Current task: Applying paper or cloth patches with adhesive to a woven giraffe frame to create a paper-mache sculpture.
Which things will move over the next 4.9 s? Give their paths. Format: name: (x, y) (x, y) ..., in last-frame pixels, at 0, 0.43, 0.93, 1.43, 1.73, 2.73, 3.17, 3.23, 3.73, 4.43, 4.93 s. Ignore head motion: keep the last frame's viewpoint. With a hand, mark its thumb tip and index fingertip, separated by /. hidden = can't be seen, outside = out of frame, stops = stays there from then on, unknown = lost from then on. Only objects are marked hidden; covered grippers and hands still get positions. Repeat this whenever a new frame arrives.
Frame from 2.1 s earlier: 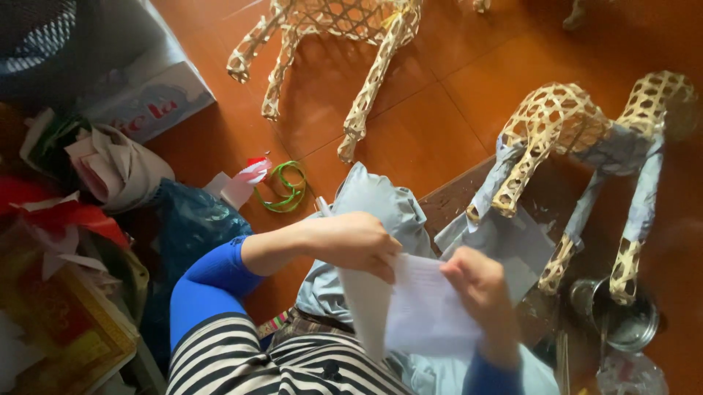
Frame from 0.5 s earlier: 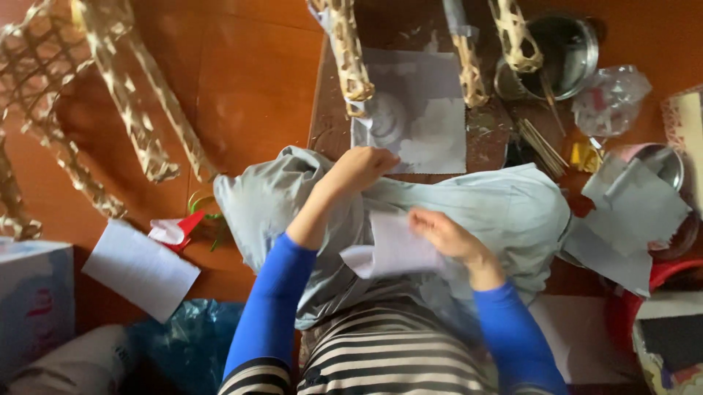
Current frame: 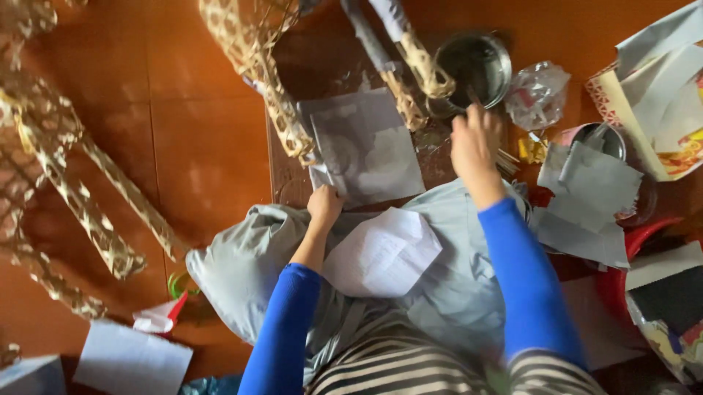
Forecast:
thin glue brush: (475, 99) (455, 114) (442, 133) (371, 115) (355, 170) (386, 139) (398, 119) (423, 141) (359, 204) (389, 116) (472, 110)
left hand: (346, 196)/(335, 195) (341, 187)/(336, 179) (345, 187)/(341, 181) (339, 186)/(337, 185) (340, 176)/(341, 178) (332, 177)/(338, 178) (334, 178)/(340, 176) (334, 177)/(340, 175) (334, 174)/(340, 178) (336, 179)/(332, 187) (380, 227)/(372, 214)
right hand: (452, 135)/(456, 122) (470, 140)/(473, 131) (448, 163)/(437, 156) (380, 144)/(391, 146) (377, 209)/(371, 181) (402, 180)/(406, 154) (398, 149)/(402, 138) (408, 154)/(413, 138) (390, 238)/(388, 215) (406, 152)/(410, 160) (472, 125)/(481, 115)

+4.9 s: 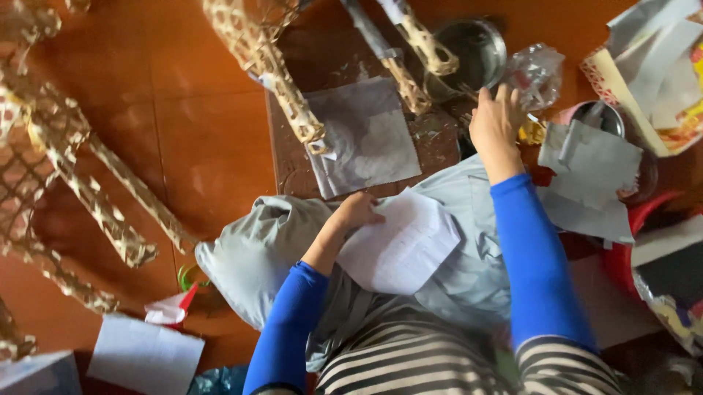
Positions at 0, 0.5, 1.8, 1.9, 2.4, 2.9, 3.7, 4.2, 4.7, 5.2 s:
partly papered woven bamboo animal frame: (264, 27) (264, 27) (264, 27) (264, 27) (264, 27) (241, 31) (258, 36) (260, 39) (251, 45) (257, 50)
creased lined paper sheet: (399, 244) (373, 229) (568, 216) (573, 232) (552, 219) stops
grey glue-damp paper patch: (362, 136) (362, 136) (367, 138) (371, 139) (354, 137) (359, 180) (299, 167) (299, 169) (270, 168) (295, 154)
thin glue brush: (470, 93) (455, 109) stops
left hand: (385, 217)/(377, 205) (327, 176)/(327, 172) (340, 186)/(338, 189) (340, 188)/(339, 190) (347, 177)/(348, 181) (280, 148)/(289, 142) (248, 160)/(252, 162) (256, 158)/(258, 164) (263, 146)/(228, 135) (292, 134)/(254, 135)
right hand: (470, 108)/(479, 98) (392, 183)/(392, 180) (595, 246)/(605, 240) (599, 263)/(604, 258) (412, 191)/(411, 168) (359, 203)/(349, 207) (253, 89)/(264, 94) (267, 114)/(270, 97) (271, 135)/(266, 109) (305, 124)/(301, 141)

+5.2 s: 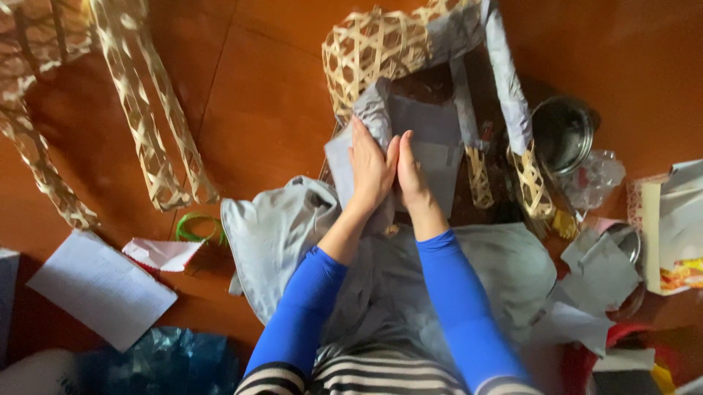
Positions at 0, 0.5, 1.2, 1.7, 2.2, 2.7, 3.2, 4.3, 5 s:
partly papered woven bamboo animal frame: (417, 38) (388, 65) (385, 63) (409, 41) (406, 35) (404, 36) (406, 26) (360, 87) (362, 89)
grey glue-damp paper patch: (368, 148) (385, 135) (382, 152) (381, 151) (385, 147) (378, 133) (384, 136) (416, 199) (409, 199)
left hand: (395, 140)/(355, 117) (407, 144)/(376, 112) (401, 141)/(390, 122) (398, 139)/(387, 123) (369, 129)/(387, 125) (381, 143)/(389, 129) (331, 122)/(337, 112) (307, 127)/(309, 123) (304, 150)/(312, 141)
right hand: (410, 134)/(384, 141) (373, 211)/(406, 168) (423, 197)/(420, 179) (407, 132)/(406, 129) (420, 126)/(407, 122) (359, 129)/(395, 93) (391, 109)/(396, 99) (407, 203)/(408, 174) (403, 205)/(406, 174)

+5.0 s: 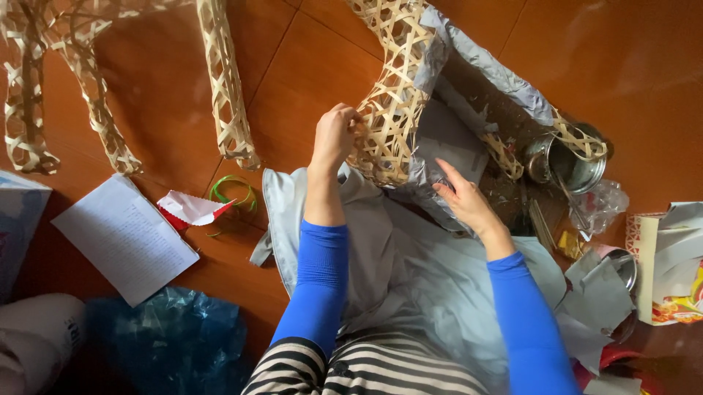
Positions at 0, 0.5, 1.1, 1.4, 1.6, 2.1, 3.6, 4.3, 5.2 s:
partly papered woven bamboo animal frame: (406, 82) (405, 85) (400, 90) (401, 76) (413, 60) outside outside stops
grey glue-damp paper patch: (431, 192) (431, 193) (434, 199) (433, 190) (435, 176) (442, 46) (439, 38) stops
left hand: (351, 125)/(360, 118) (355, 130)/(359, 118) (358, 125)/(356, 112) (357, 118)/(348, 100) (355, 100)/(335, 77) (339, 116)/(332, 104) (371, 162)/(366, 153) (380, 165)/(376, 153) (387, 163)/(385, 150)
right hand: (435, 186)/(439, 159) (436, 188)/(440, 162) (435, 183)/(433, 172) (451, 229)/(465, 182) (456, 216)/(469, 178) (451, 97)/(469, 50) (412, 207)/(414, 211) (416, 207)/(415, 211) (423, 205)/(425, 205)

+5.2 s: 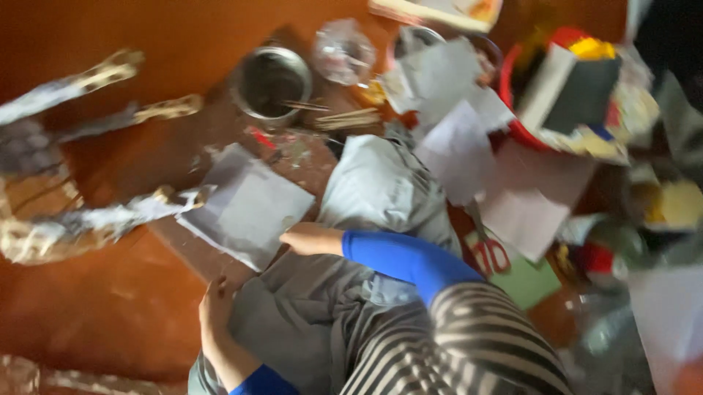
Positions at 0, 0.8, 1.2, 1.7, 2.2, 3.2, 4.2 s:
partly papered woven bamboo animal frame: (38, 181) (38, 181) outside (10, 33) (103, 106) (304, 265) (304, 265)
grey glue-damp paper patch: (110, 217) (110, 217) (2, 190) outside hidden hidden hidden
left hand: (230, 282)/(223, 275) (217, 290)/(212, 273) (205, 292)/(199, 278) (208, 290)/(201, 285) (206, 292)/(197, 288) (211, 286)/(200, 275) (193, 327)/(188, 325)
right hand: (286, 249)/(288, 244) (141, 219)/(98, 207) (70, 187)/(27, 174) outside unknown

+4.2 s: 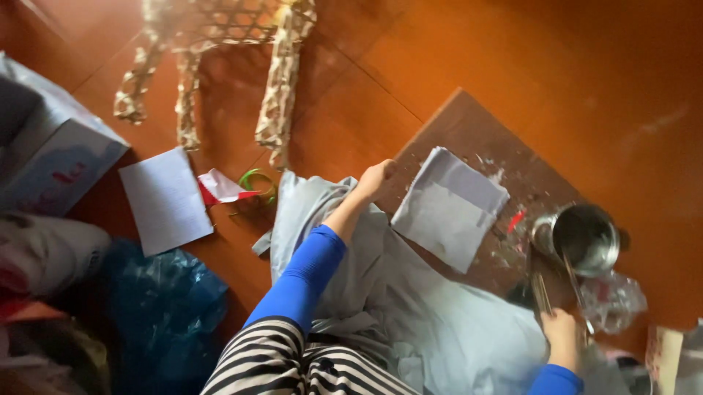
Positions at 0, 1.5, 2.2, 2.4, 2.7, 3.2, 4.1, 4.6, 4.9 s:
bare woven bamboo animal frame with yellow tie: (225, 22) (265, 76) (424, 142) (420, 129) (414, 117) (406, 105) (435, 105) (432, 109) (435, 113)
thin bamboo strip: (544, 294) (550, 302) (555, 295) (580, 310) (592, 336) (465, 93) (458, 67) (438, 93) (433, 92)
left hand: (398, 178)/(396, 172) (233, 109)/(236, 98) (301, 104)/(311, 111) (294, 89)/(271, 74) (384, 111)/(387, 114) (393, 134)/(393, 134) (403, 147)/(407, 126) (412, 147)/(409, 124) (414, 149)/(417, 132)
right hand: (542, 310)/(550, 307) (531, 310)/(536, 308) (560, 309)/(564, 311) (582, 326)/(586, 331) (588, 361)/(592, 360) (448, 99)/(446, 102) (441, 85)/(442, 93) (434, 108)/(438, 111) (437, 95)/(441, 108)

